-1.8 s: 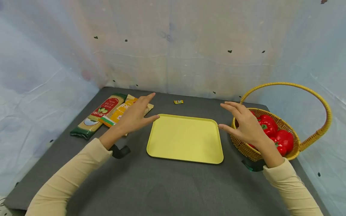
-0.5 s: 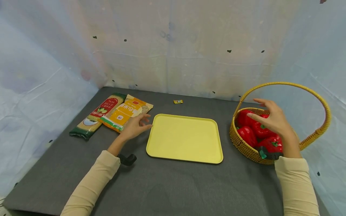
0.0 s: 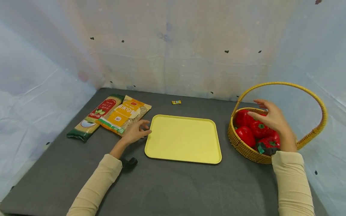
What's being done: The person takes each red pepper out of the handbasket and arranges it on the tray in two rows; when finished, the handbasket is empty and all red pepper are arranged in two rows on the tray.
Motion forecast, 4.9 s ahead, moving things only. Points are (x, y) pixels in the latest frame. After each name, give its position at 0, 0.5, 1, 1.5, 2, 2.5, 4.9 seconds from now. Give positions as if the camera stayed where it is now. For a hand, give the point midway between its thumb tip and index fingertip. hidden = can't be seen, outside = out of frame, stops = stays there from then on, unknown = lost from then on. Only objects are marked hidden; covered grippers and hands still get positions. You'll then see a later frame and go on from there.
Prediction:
red bell pepper: (243, 118) (243, 118) (243, 118) (243, 118) (243, 118) (244, 117) (253, 109)
right hand: (251, 106) (250, 106) (247, 107) (246, 109) (245, 112) (246, 113) (254, 105)

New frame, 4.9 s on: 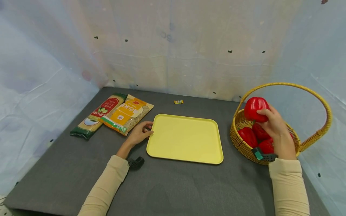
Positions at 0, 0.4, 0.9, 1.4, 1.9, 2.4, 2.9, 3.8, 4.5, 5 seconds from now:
red bell pepper: (256, 110) (244, 112) (223, 110) (196, 110) (177, 112) (168, 114) stops
right hand: (257, 106) (246, 108) (224, 104) (196, 104) (176, 109) (164, 111) (163, 112) (165, 113) (184, 110) (222, 111)

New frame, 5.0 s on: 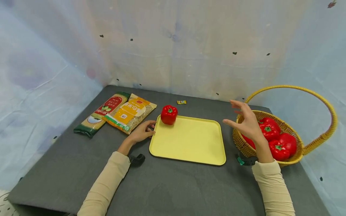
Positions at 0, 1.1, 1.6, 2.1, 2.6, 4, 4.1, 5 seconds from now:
red bell pepper: (269, 131) (269, 131) (269, 131) (266, 132) (267, 129) (212, 114) (209, 114) (192, 117)
right hand: (227, 112) (264, 123) (262, 126) (263, 129) (265, 126) (212, 110) (208, 111) (189, 113)

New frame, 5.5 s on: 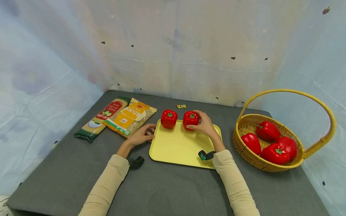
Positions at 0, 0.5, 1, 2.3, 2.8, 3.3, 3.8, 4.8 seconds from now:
right hand: (188, 118) (189, 118) (191, 117) (242, 114) (259, 119) (264, 117) (264, 121) (266, 127)

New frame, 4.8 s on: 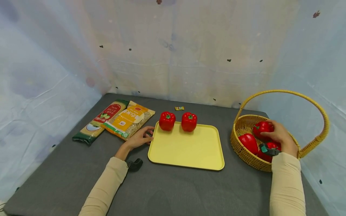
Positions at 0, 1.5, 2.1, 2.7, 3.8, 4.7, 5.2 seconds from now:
red bell pepper: (263, 130) (248, 118) (219, 114) (209, 123) (212, 125) stops
right hand: (263, 127) (253, 117) (223, 114) (211, 121) (210, 122) (212, 118) (227, 112)

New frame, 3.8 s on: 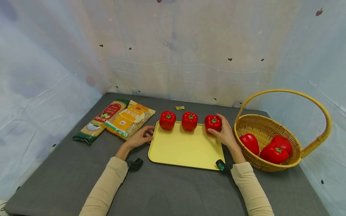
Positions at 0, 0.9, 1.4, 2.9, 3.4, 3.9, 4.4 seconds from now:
red bell pepper: (249, 143) (249, 143) (249, 143) (249, 143) (249, 143) (249, 140) (251, 129)
right hand: (211, 122) (213, 118) (228, 112) (247, 130) (245, 136) (247, 134) (252, 124)

